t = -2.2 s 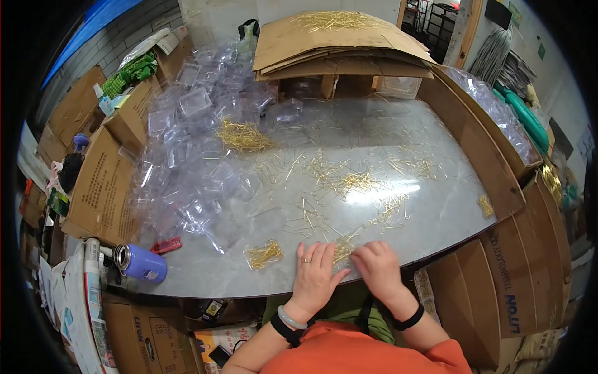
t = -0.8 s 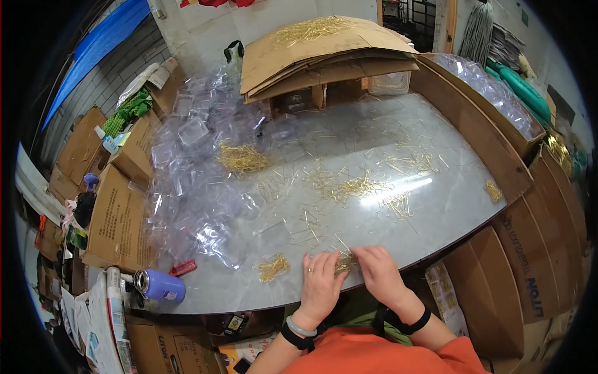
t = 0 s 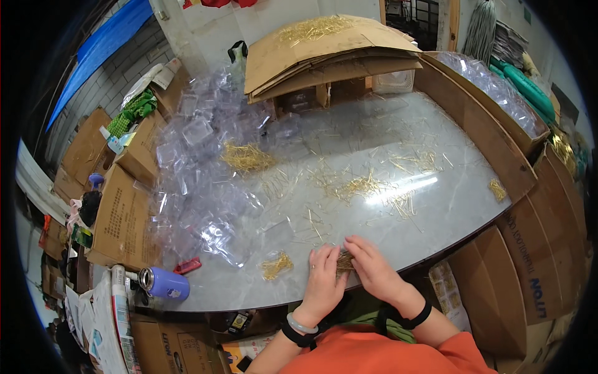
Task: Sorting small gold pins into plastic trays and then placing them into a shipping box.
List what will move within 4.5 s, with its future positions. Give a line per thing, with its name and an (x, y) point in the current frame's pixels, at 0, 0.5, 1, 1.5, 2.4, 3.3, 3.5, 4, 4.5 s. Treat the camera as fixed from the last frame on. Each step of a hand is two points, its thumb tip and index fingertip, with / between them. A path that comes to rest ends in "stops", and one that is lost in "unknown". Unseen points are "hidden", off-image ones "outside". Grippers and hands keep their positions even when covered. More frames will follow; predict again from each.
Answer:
left hand: (345, 274)/(337, 247) (332, 283)/(323, 253) (338, 281)/(335, 267) (334, 278)/(326, 252) (345, 278)/(337, 256) (344, 279)/(332, 251) (350, 277)/(341, 248) stops
right hand: (350, 265)/(346, 242) (349, 272)/(348, 252) (343, 283)/(340, 254) (347, 276)/(342, 251) (350, 281)/(347, 251) (367, 250)/(363, 236) (370, 258)/(362, 240) (365, 263)/(359, 238) (366, 255)/(361, 250)

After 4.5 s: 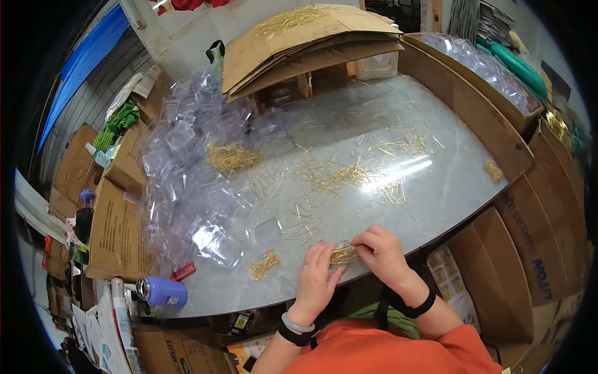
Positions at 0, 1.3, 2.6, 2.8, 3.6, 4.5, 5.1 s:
right hand: (359, 247)/(353, 242) (355, 249)/(355, 235) (354, 248)/(349, 240) (353, 237)/(347, 231) (350, 250)/(342, 243) (354, 250)/(351, 230) (342, 258)/(331, 234)

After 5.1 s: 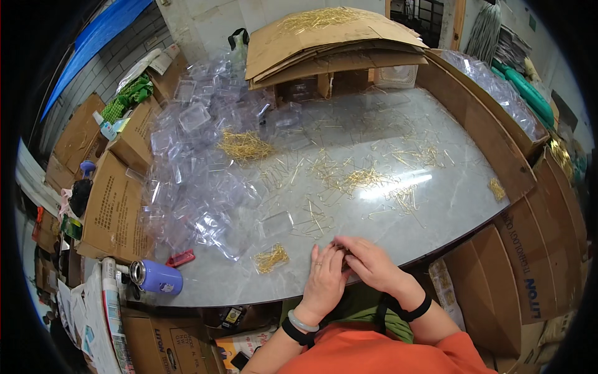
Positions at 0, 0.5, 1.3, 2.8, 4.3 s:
left hand: (346, 270)/(342, 248) (346, 274)/(337, 242) (322, 272)/(321, 269) (343, 272)/(342, 245) (349, 271)/(340, 246)
right hand: (350, 259)/(342, 234) (352, 277)/(346, 245) (345, 267)/(342, 246) (352, 277)/(348, 242) (363, 265)/(364, 258)

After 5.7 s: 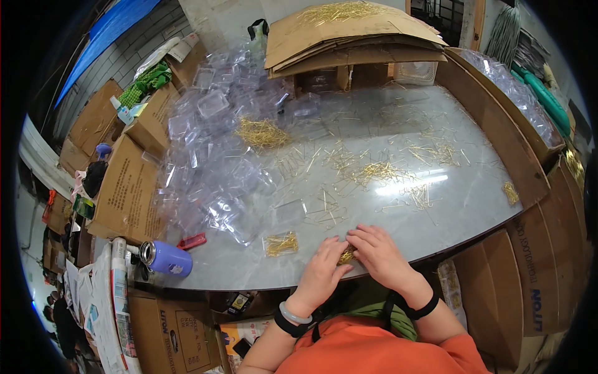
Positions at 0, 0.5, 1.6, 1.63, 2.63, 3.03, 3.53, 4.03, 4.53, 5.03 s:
bunch of gold pins: (347, 254) (345, 252) (332, 251) (330, 252) (319, 264) (321, 264) hidden hidden hidden hidden
clear plastic tray of gold pins: (281, 244) (281, 244) (328, 303) (328, 302) (317, 272) (317, 267) (332, 265) stops
left hand: (349, 267)/(344, 242) (258, 258)/(258, 257) (319, 309)/(315, 313) (319, 308)/(316, 312) (312, 279)/(304, 258) (322, 277)/(310, 252) (334, 280)/(322, 250) (340, 277)/(329, 250) stops
right hand: (358, 256)/(350, 237) (360, 255)/(352, 240) (345, 256)/(341, 242) (344, 257)/(341, 242) (330, 265)/(327, 251) (329, 270)/(325, 254) (337, 267)/(336, 240) (359, 250)/(357, 237) (356, 254)/(355, 247) (346, 252)/(347, 247)

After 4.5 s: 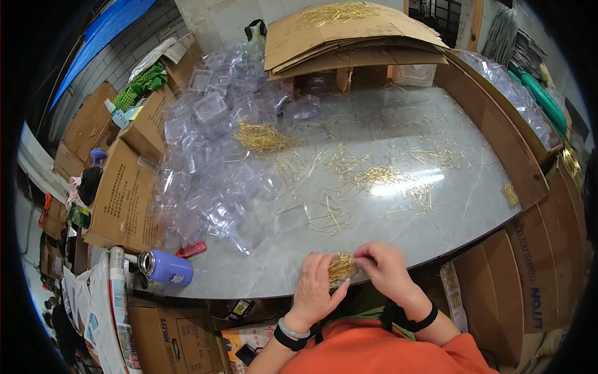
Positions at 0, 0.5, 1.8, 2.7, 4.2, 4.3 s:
right hand: (360, 259)/(359, 252) (351, 257)/(351, 252) (339, 264)/(341, 253) (346, 251)/(339, 241) (352, 266)/(352, 251) (353, 266)/(354, 250)

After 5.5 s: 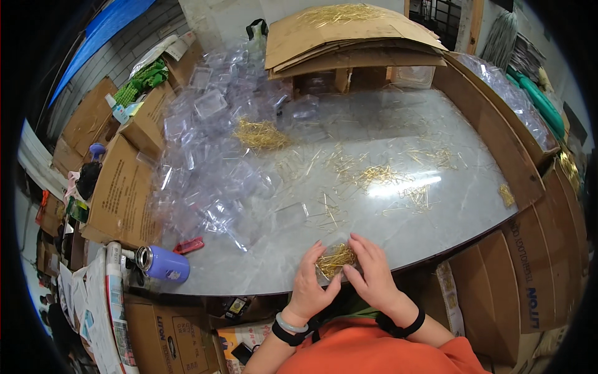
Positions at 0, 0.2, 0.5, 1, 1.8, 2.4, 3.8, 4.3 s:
left hand: (337, 273)/(324, 250) (329, 277)/(311, 254) (318, 281)/(311, 280) (327, 271)/(316, 261) (335, 275)/(320, 248) (331, 271)/(326, 248) (331, 269)/(328, 250) (303, 270)/(312, 246)
right hand: (345, 269)/(350, 241) (337, 267)/(340, 241) (329, 274)/(329, 249) (339, 263)/(334, 249) (343, 267)/(342, 250) (348, 264)/(340, 256) (347, 264)/(347, 239) (329, 271)/(334, 241)

